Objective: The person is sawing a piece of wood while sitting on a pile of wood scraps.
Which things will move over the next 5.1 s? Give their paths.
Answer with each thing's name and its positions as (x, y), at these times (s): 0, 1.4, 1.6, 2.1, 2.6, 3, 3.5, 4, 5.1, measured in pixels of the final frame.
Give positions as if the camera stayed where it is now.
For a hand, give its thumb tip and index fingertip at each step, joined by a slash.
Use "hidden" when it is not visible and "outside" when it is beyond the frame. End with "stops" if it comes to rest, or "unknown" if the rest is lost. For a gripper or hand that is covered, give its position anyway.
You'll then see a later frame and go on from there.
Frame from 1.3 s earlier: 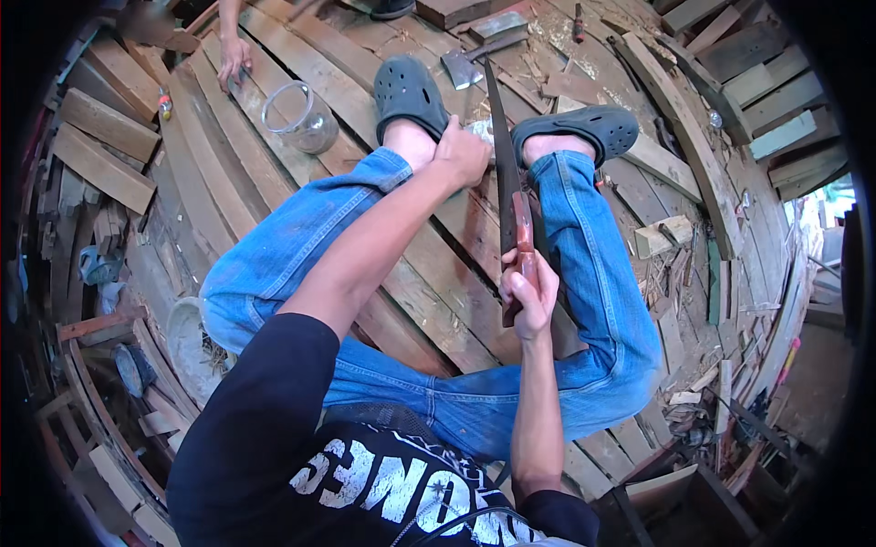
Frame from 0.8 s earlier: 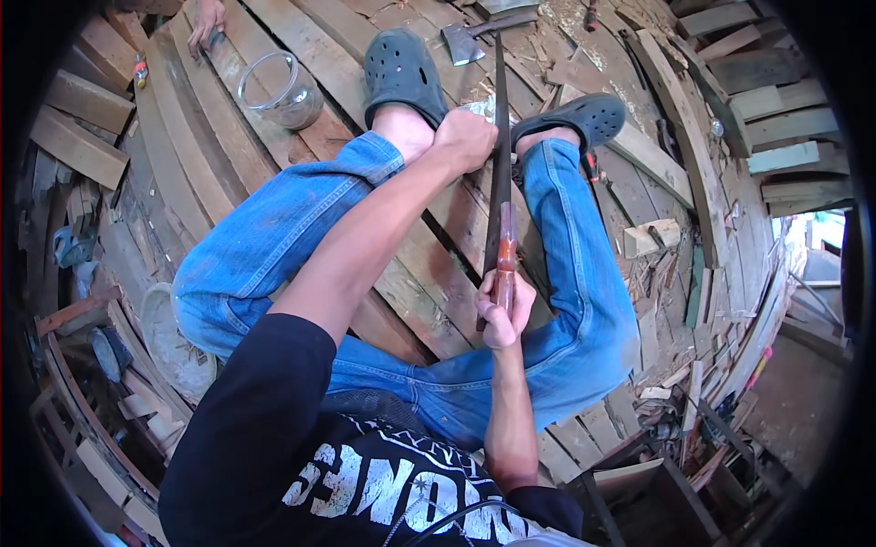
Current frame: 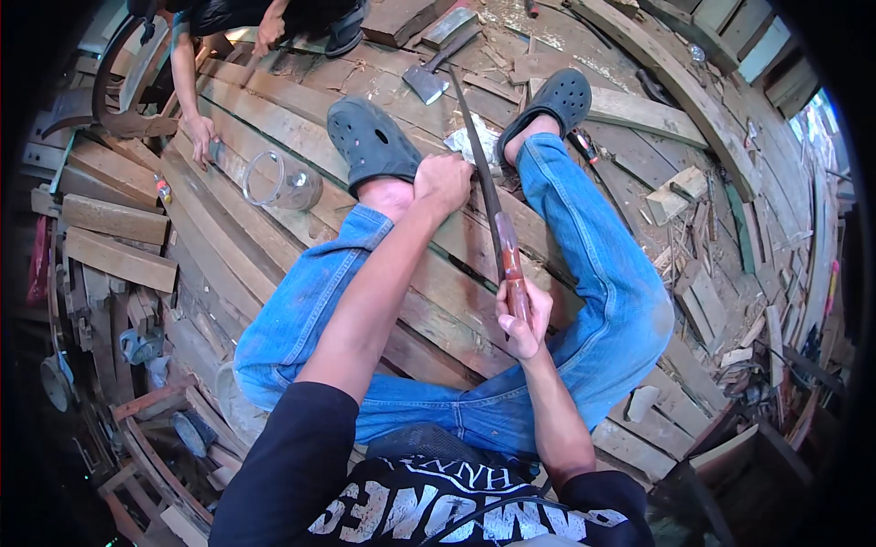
hand saw with reddish wooden handle: (495, 205) (486, 195) (482, 204) (469, 208) (485, 213) (486, 205) (494, 243) (486, 207) (489, 231)
short thin wooden stick: hidden hidden (478, 182) (478, 182) (478, 182) (493, 172) hidden hidden hidden
left hand: (467, 183)/(461, 178) (474, 186)/(472, 186) (455, 180)/(454, 176) (452, 309)/(452, 290) (464, 196)/(460, 172) (466, 169)/(464, 166) (466, 173)/(468, 161) (470, 179)/(471, 164) (466, 184)/(461, 168)
right hand: (504, 319)/(504, 298) (514, 318)/(514, 293) (490, 325)/(500, 301) (453, 307)/(465, 319) (491, 277)/(487, 319) (509, 260)/(503, 309) (529, 299)/(516, 354) (511, 244)/(504, 293) (516, 282)/(504, 335)

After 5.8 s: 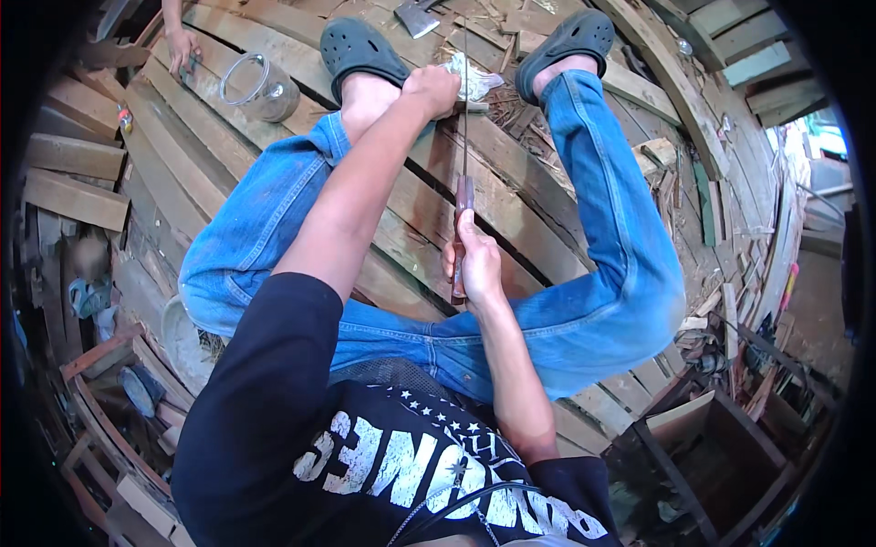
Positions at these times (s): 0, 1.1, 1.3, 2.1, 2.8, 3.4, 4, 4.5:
hand saw with reddish wooden handle: (465, 164) (468, 205) (467, 205) (472, 207) (468, 195) (477, 204) (476, 198) (480, 178)
short thin wooden stick: (468, 107) (472, 141) (469, 142) hidden hidden hidden hidden hidden
left hand: (445, 99)/(443, 91) (450, 118)/(449, 120) (451, 121)/(450, 123) (451, 113)/(453, 111) (459, 113)/(457, 110) (452, 110)/(452, 109) (447, 110)/(443, 114) (450, 118)/(448, 120)
right hand: (467, 210)/(452, 253) (476, 257)/(459, 302) (477, 260)/(461, 307) (485, 265)/(467, 311) (493, 236)/(479, 290) (500, 253)/(491, 306) (498, 232)/(469, 273) (495, 218)/(486, 270)

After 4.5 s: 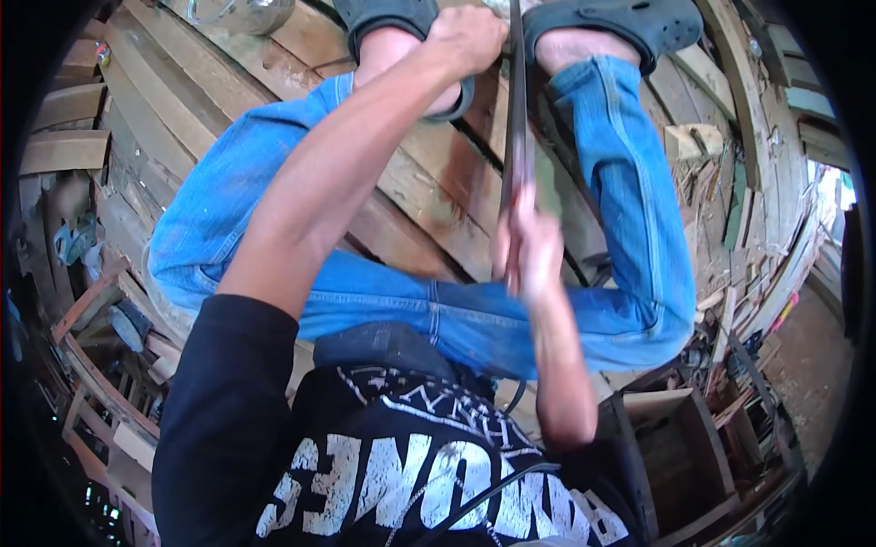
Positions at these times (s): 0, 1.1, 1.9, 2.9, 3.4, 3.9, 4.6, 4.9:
hand saw with reddish wooden handle: (519, 130) (532, 113) (524, 106) (516, 122) (524, 122) (521, 111) (522, 125) (517, 116)
right hand: (528, 184)/(505, 242) (555, 175)/(529, 236) (548, 173)/(523, 228) (525, 198)/(505, 256) (539, 182)/(518, 240) (536, 171)/(520, 233) (532, 184)/(509, 238) (530, 170)/(511, 222)

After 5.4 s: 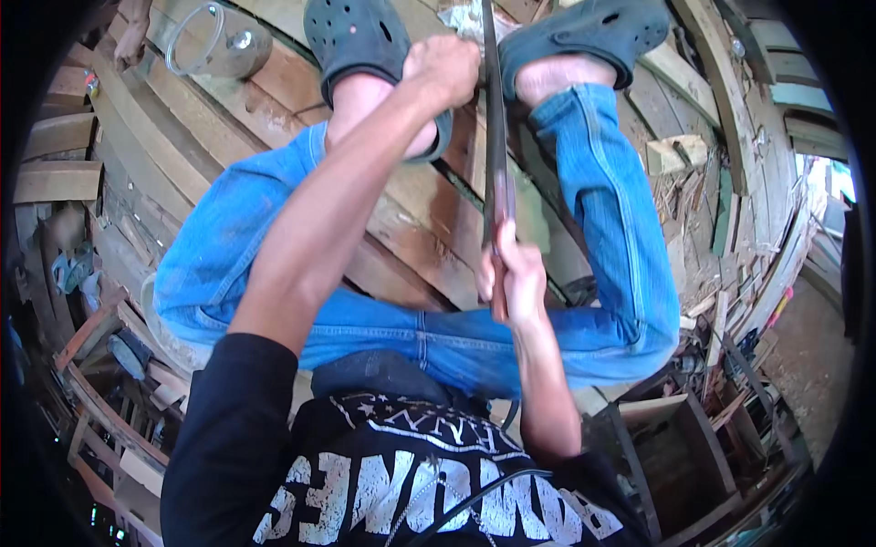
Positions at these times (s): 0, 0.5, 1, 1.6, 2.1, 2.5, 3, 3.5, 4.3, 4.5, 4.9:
hand saw with reddish wooden handle: (497, 150) (499, 128) (500, 115) (498, 120) (501, 104) (510, 156) (506, 160) (510, 121) (510, 118) (511, 111) (501, 100)
left hand: (460, 73)/(461, 65) (456, 75)/(458, 69) (461, 77)/(460, 75) (459, 73)/(457, 67) (464, 65)/(464, 65) (461, 64)/(457, 58) (462, 64)/(461, 57) (459, 52)/(455, 48) (481, 32)/(476, 33) (248, 7)/(238, 52) (211, 111)/(248, 220)
right hand: (512, 201)/(487, 254) (512, 188)/(490, 244) (514, 176)/(485, 228) (516, 178)/(490, 234) (513, 143)/(492, 204) (527, 167)/(506, 226) (485, 253)/(483, 221) (496, 224)/(496, 206) (514, 246)/(512, 225) (513, 253)/(513, 234) (512, 253)/(515, 232)

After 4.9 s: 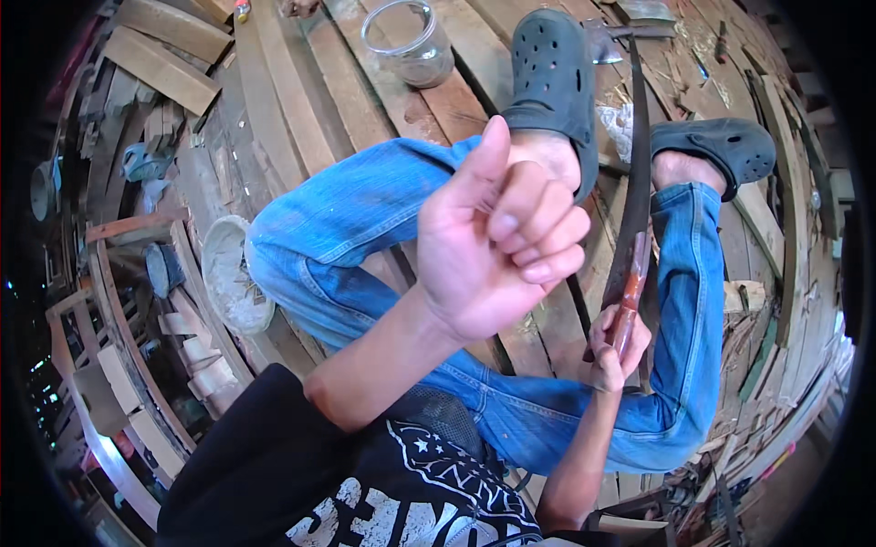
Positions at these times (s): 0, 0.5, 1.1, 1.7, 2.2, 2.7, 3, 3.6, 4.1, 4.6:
hand saw with reddish wooden handle: (634, 212) (635, 217) (637, 214) (638, 217) (625, 228) (653, 207) (651, 199) (662, 206) stops
left hand: (485, 118)/(486, 227) (535, 126)/(496, 193) (605, 157)/(602, 142) (609, 146)/(611, 142) (607, 150)/(607, 146) (600, 154)/(601, 147) (598, 155)/(599, 141) (593, 137)/(587, 122) (589, 136)/(588, 120) (588, 155)/(590, 135)
right hand: (600, 341)/(605, 324) (598, 342)/(602, 315) (593, 333)/(598, 315) (590, 326)/(596, 320) (579, 316)/(584, 312) (630, 325)/(629, 299) (602, 313)/(610, 296) (594, 273)/(608, 279) (602, 286)/(613, 275) (611, 317)/(619, 295)

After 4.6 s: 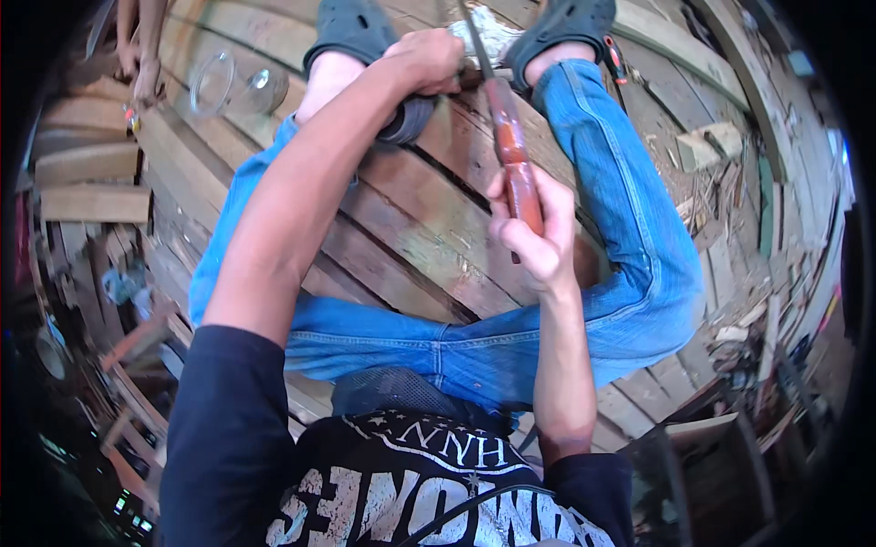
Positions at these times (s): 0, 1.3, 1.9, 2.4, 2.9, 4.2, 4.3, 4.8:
hand saw with reddish wooden handle: (494, 85) (457, 131) (454, 122) (459, 100) (473, 103) (466, 121) stops
left hand: (444, 81)/(440, 63) (449, 89)/(454, 84) (457, 99)/(460, 87) (456, 95)/(451, 80) (459, 84)/(461, 73) stops
right hand: (495, 222)/(497, 195) (439, 242)/(450, 210) (450, 240)/(455, 206) (478, 218)/(480, 182) (514, 230)/(514, 189) (483, 244)/(486, 211) (474, 245)/(478, 217) (473, 242)/(481, 208)

